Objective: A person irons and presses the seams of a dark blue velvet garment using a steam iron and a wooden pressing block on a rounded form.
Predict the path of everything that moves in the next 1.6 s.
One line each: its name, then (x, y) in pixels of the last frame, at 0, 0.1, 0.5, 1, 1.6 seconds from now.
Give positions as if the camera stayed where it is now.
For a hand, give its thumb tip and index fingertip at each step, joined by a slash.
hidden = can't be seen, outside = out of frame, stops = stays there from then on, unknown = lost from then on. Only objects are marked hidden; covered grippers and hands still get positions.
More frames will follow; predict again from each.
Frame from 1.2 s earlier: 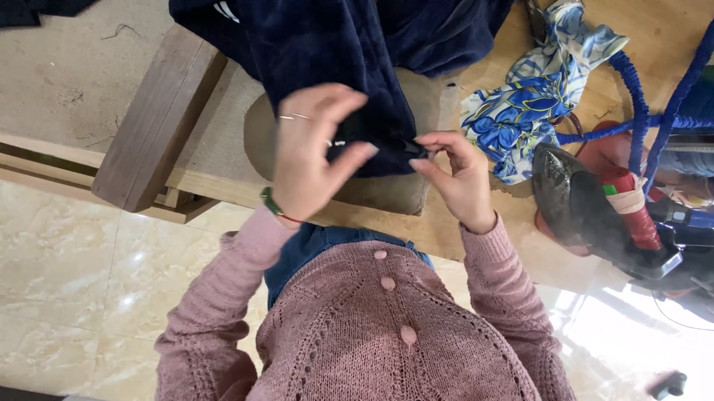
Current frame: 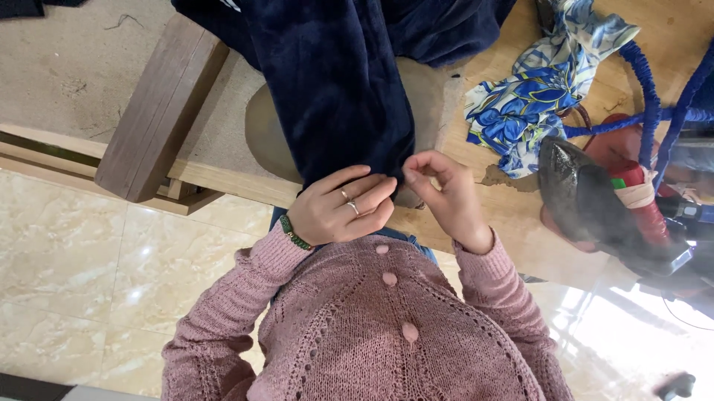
dark blue velvet garment: (335, 72) (335, 73) (333, 81) (337, 91) (343, 58)
left hand: (387, 202)/(399, 197) (383, 206)/(394, 200) (381, 223)/(390, 211) (376, 241)/(387, 230) (349, 176)/(345, 179)
right hand: (405, 172)/(402, 169) (407, 175)/(400, 173) (401, 190)/(399, 179) (408, 193)/(399, 192) (561, 191)/(593, 173)

